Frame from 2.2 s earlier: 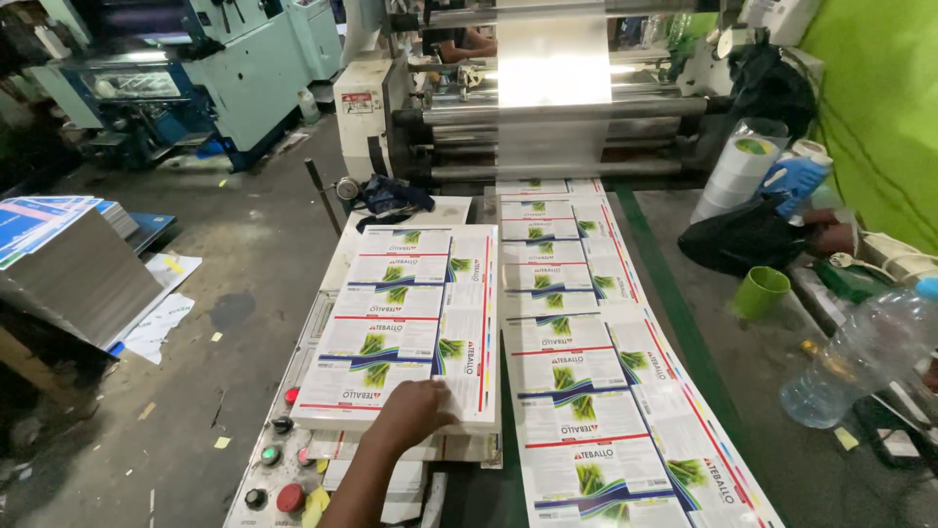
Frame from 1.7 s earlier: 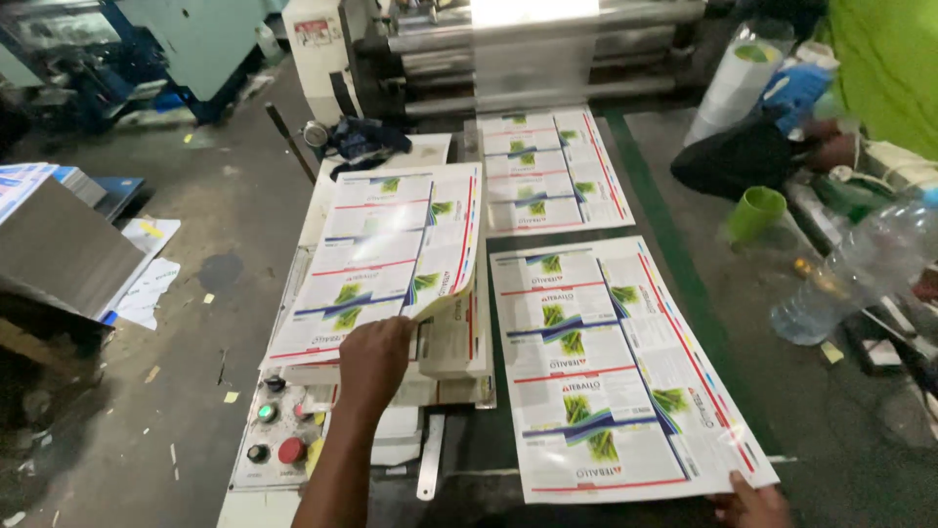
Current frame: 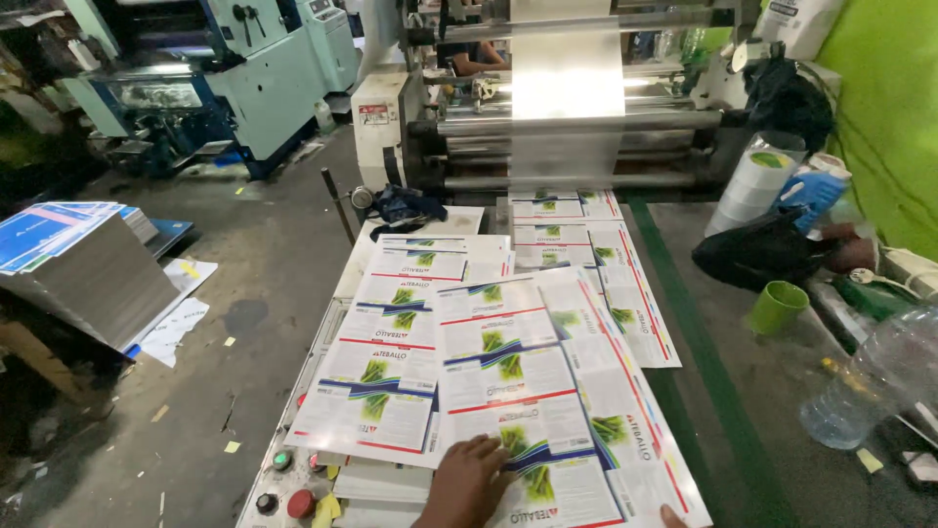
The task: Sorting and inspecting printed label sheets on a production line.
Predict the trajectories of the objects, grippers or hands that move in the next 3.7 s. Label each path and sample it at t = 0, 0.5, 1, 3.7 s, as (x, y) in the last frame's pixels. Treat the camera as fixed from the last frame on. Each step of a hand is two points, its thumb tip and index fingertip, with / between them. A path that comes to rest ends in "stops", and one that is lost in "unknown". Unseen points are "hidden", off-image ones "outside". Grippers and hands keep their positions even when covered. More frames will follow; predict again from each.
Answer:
printed label sheet: (554, 399) (594, 423) (626, 442) (578, 246)
printed label sheet: (388, 345) (416, 347) (415, 351) (618, 431)
left hand: (510, 479)/(505, 456) (456, 479)/(453, 434) (445, 441)/(434, 447) (433, 462)/(436, 456)

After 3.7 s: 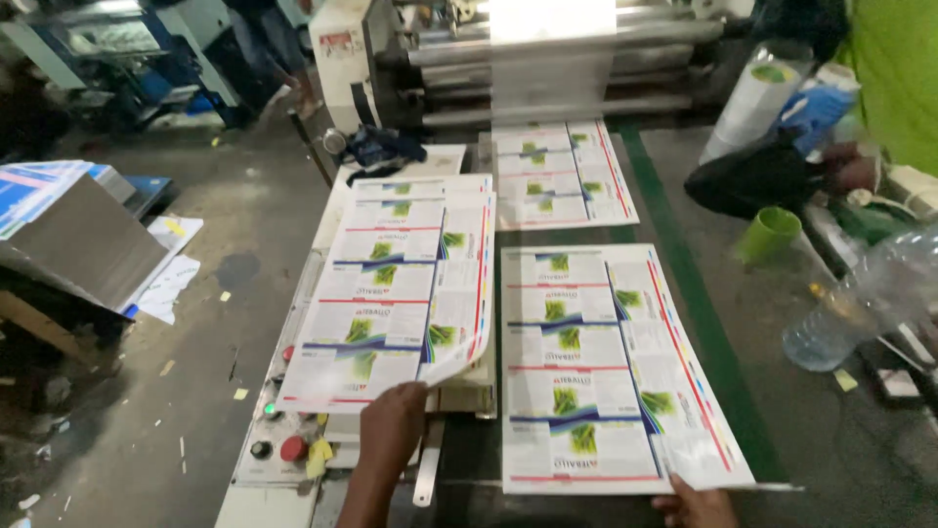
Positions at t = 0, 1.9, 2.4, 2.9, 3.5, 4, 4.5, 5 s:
printed label sheet: (604, 359) (557, 177) (557, 177) (557, 177) (557, 177) hidden hidden hidden
printed label sheet: (399, 293) (522, 351) (565, 346) (598, 342) (568, 195) stops
printed label sheet: hidden (368, 274) (368, 274) (404, 276) (399, 229) (391, 246) (458, 337) (578, 328)
left hand: (420, 401)/(423, 395) (533, 439)/(535, 418) (441, 392)/(436, 365) (437, 390)/(437, 384) (429, 352)/(429, 345) (418, 330)/(417, 325) (551, 438)/(547, 429) (483, 397)/(480, 379)

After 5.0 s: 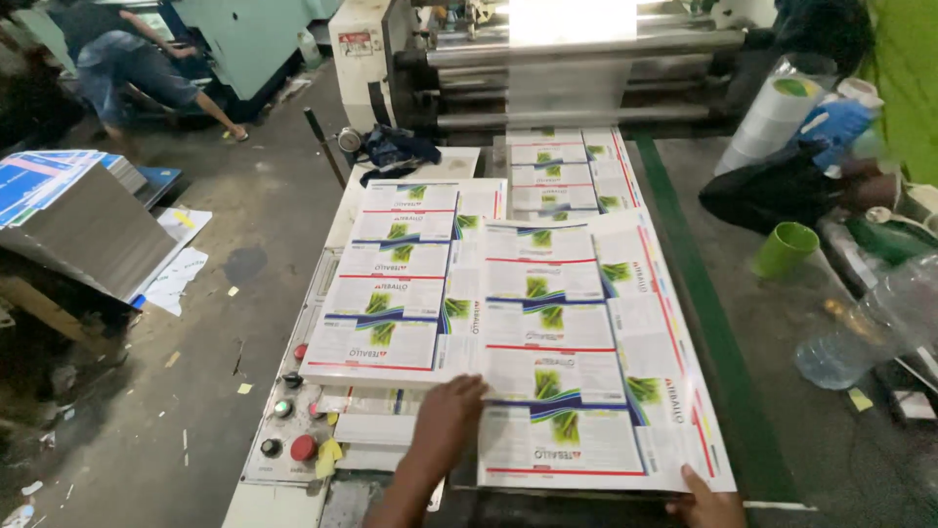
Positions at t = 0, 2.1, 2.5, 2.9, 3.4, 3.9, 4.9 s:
printed label sheet: (586, 345) (549, 183) (549, 183) (549, 183) (549, 183) (549, 183) hidden
printed label sheet: (403, 276) (494, 357) (643, 385) (604, 326) (564, 227) stops
printed label sheet: hidden (387, 273) (423, 287) (417, 278) (415, 282) (406, 277) (630, 385)
printed label sheet: hidden hidden hidden hidden hidden (468, 366) (418, 294)
left hand: (485, 409)/(484, 391) (516, 444)/(515, 424) (448, 400)/(439, 363) (435, 379)/(422, 383) (430, 387)/(425, 393) (442, 351)/(441, 339) (433, 405)/(441, 386)

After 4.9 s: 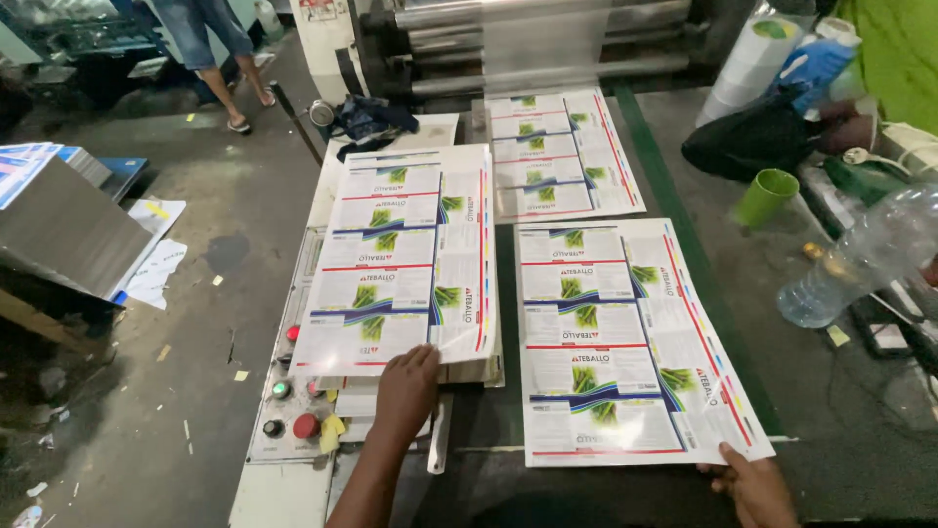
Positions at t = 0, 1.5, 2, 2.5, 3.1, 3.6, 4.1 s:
printed label sheet: (623, 337) (556, 128) stops
printed label sheet: (403, 264) (462, 310) (549, 329) (629, 346) (609, 294) (608, 120) (608, 120)
printed label sheet: hidden (312, 259) (312, 259) (382, 246) (431, 268) (451, 298) (557, 326)
left hand: (429, 373)/(435, 354) (551, 417)/(553, 407) (463, 375)/(447, 342) (418, 336)/(421, 330) (431, 360)/(428, 352) (491, 403)/(493, 390) (508, 390)/(509, 369)

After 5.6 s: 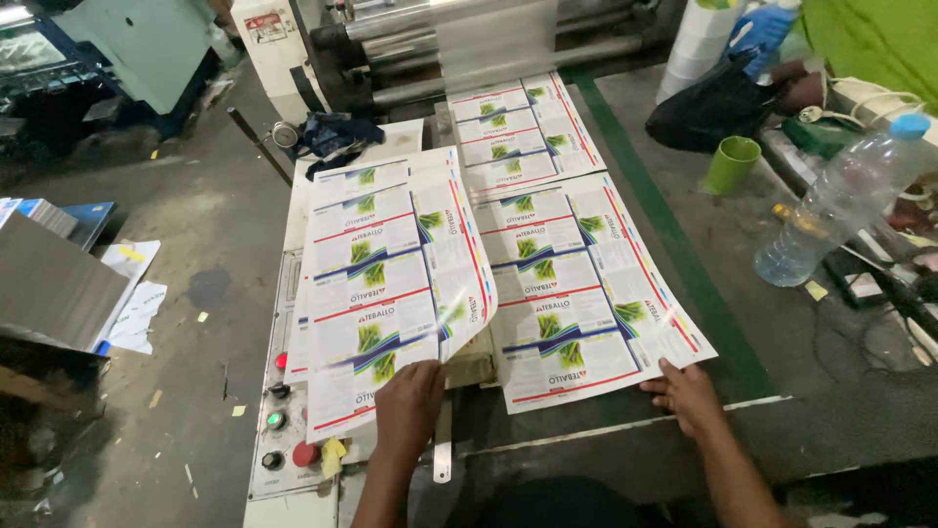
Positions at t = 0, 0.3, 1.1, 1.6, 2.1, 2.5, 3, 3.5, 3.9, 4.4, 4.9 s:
printed label sheet: (583, 286) (520, 122) (520, 122) (520, 122) (520, 122) (520, 122) (520, 122) (520, 122) (520, 122) hidden hidden
printed label sheet: (393, 293) (415, 313) (562, 332) (619, 338) (605, 330) (589, 296) (538, 158) stops
printed label sheet: hidden (376, 187) (376, 187) (385, 259) (399, 289) (400, 300) (468, 337) (536, 334) (594, 332) (606, 333) (594, 311)
printed label sheet: hidden hidden hidden hidden hidden (367, 257) (367, 257) (367, 257) (367, 257) (386, 260) (397, 281)
left hand: (443, 373)/(439, 369) (485, 400)/(480, 395) (444, 368)/(431, 333) (415, 333)/(416, 332) (436, 367)/(433, 364) (455, 377)/(452, 373) (572, 435)/(565, 428) (464, 365)/(463, 357) (442, 363)/(431, 339) (415, 325)/(412, 326) (430, 352)/(424, 352)
right hand: (664, 366)/(658, 363) (632, 396)/(626, 387) (694, 400)/(686, 396) (731, 427)/(726, 422) (707, 422)/(701, 414) (678, 371)/(673, 370) (598, 415)/(587, 402) (660, 401)/(652, 398) (715, 406)/(708, 403) (723, 428)/(716, 421) (693, 401)/(687, 399)

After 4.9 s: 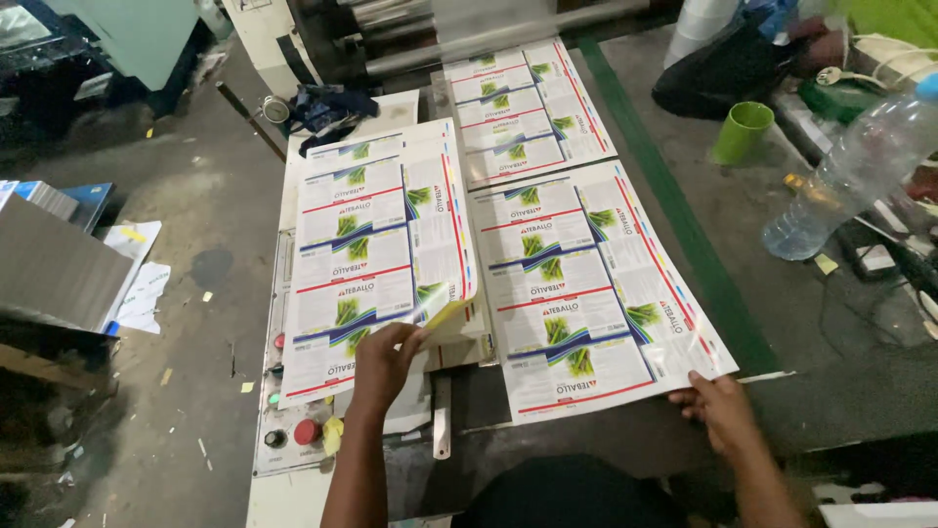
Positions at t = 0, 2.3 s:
printed label sheet: (589, 286) (502, 116)
left hand: (423, 332)/(417, 332) (377, 328)/(374, 325)

